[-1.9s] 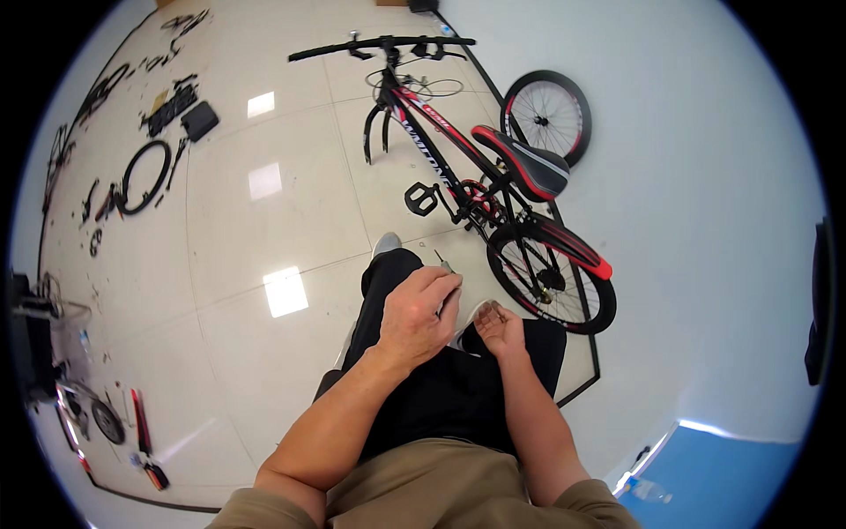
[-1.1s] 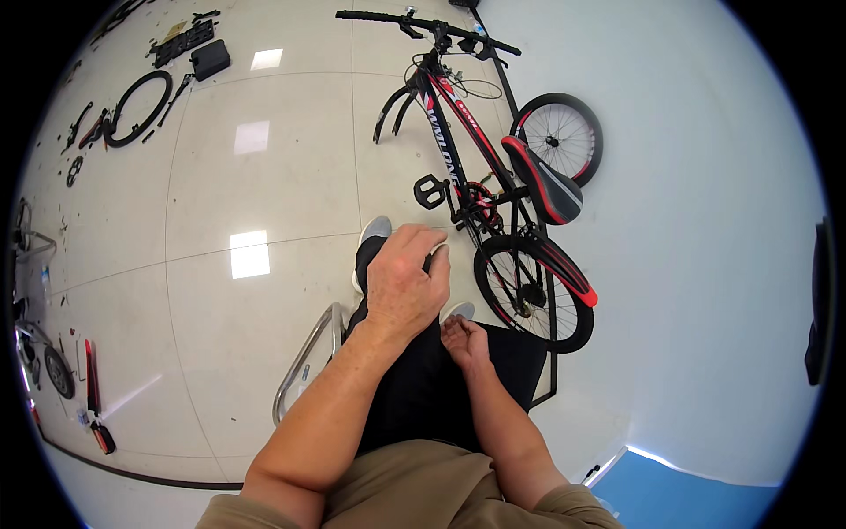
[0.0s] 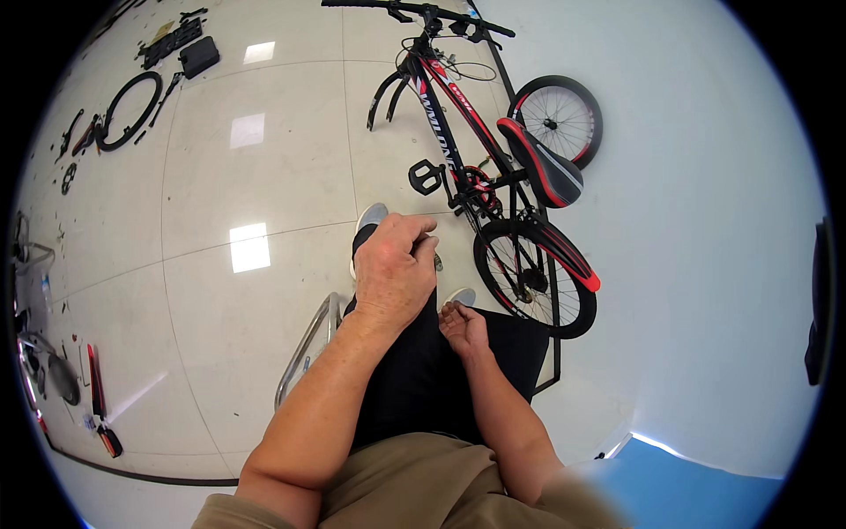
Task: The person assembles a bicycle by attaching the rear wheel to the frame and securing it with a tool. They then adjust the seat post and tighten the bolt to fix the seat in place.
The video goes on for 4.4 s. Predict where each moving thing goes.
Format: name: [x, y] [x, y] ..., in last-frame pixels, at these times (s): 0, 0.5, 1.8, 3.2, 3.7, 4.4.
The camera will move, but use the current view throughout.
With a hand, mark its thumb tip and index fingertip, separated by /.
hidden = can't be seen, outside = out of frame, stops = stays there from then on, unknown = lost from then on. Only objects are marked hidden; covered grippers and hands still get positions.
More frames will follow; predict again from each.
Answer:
left hand: [428, 240]/[427, 227] [429, 233]/[426, 223] [382, 228]/[377, 210] [497, 210]/[495, 212] stops
right hand: [459, 305]/[453, 302] [459, 304]/[454, 302] [432, 283]/[424, 286] [508, 216]/[501, 225] [498, 234]/[494, 237] [493, 232]/[491, 236]

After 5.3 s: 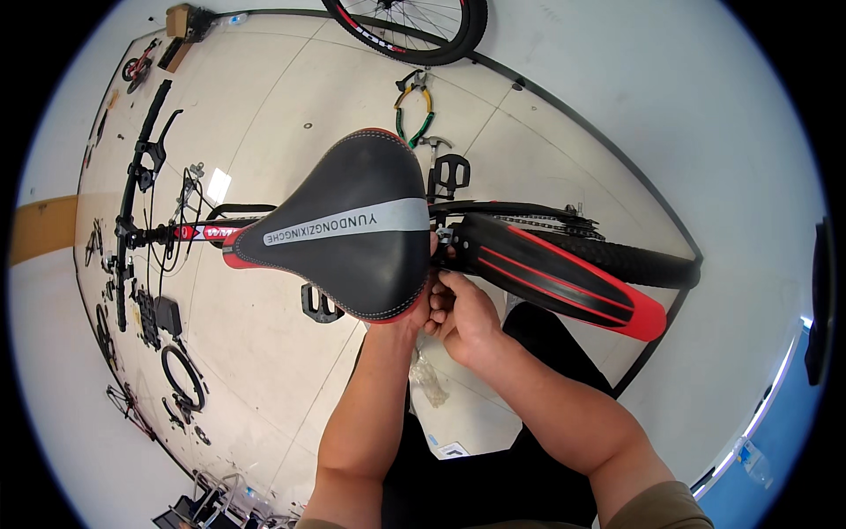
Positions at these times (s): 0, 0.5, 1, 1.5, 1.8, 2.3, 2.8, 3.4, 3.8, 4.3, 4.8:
black and red rear fender: [555, 275] [557, 275] [559, 275] [560, 275] [560, 275] [561, 273] [561, 275] [563, 274] [565, 272] [565, 261] [561, 265]
right hand: [444, 272]/[440, 289] [459, 267]/[458, 268] [465, 261]/[465, 260] [466, 261]/[460, 260] [466, 261]/[460, 260] [466, 262]/[457, 258] [466, 271]/[456, 261] [462, 260]/[460, 255] [465, 260]/[467, 251] [470, 255]/[471, 250] [465, 263]/[466, 260]

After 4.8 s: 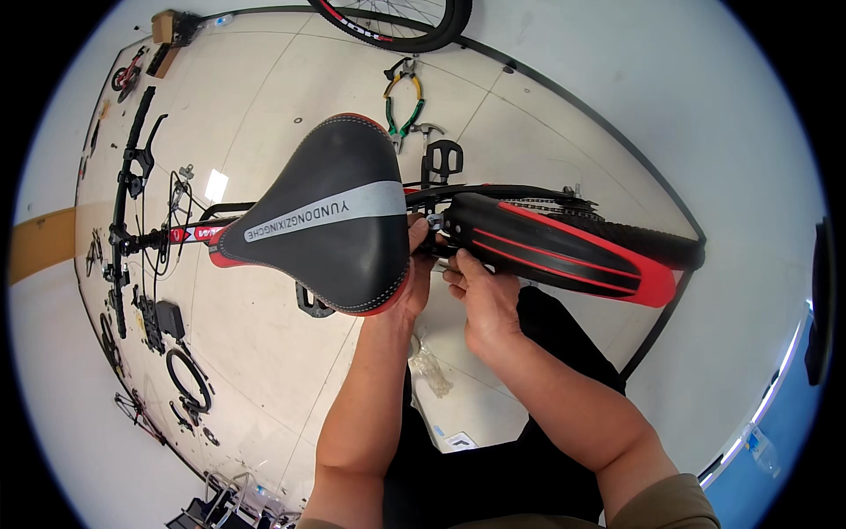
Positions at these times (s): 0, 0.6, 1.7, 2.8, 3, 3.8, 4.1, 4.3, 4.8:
right hand: [459, 250]/[460, 247] [461, 246]/[458, 246] [458, 247]/[450, 248] [451, 244]/[446, 240] [453, 242]/[447, 240] [456, 237]/[451, 237] [455, 244]/[452, 241] [444, 259]/[451, 253] [452, 248]/[452, 256]

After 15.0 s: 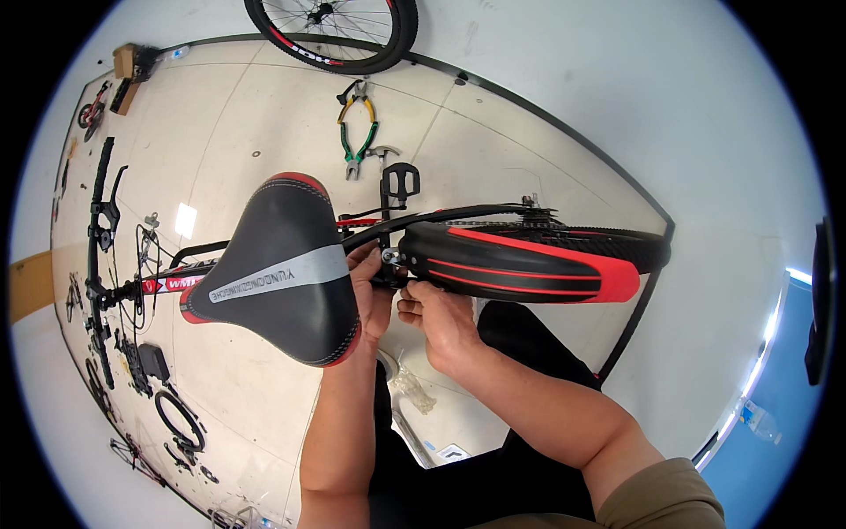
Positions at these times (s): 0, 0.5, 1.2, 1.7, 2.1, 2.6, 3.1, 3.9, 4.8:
black and red rear fender: [518, 263] [514, 264] [514, 262] [513, 262] [514, 271] [485, 298] [485, 298] [485, 298] [560, 285]
gray-green handled screwdriver: hidden hidden hidden hidden hidden [409, 306] [418, 283] hidden [450, 257]
left hand: [374, 250]/[376, 238] [380, 257]/[377, 233] [376, 254]/[375, 235] [379, 251]/[377, 233] [359, 270]/[368, 239] [321, 267]/[340, 250] [270, 304]/[273, 295] [342, 272]/[353, 255] [383, 256]/[378, 247]
right hand: [412, 279]/[407, 280] [417, 279]/[411, 277] [416, 279]/[413, 281] [416, 280]/[411, 283] [416, 282]/[411, 280] [441, 284]/[439, 273] [434, 301]/[435, 283] [405, 302]/[412, 285] [470, 265]/[455, 236]

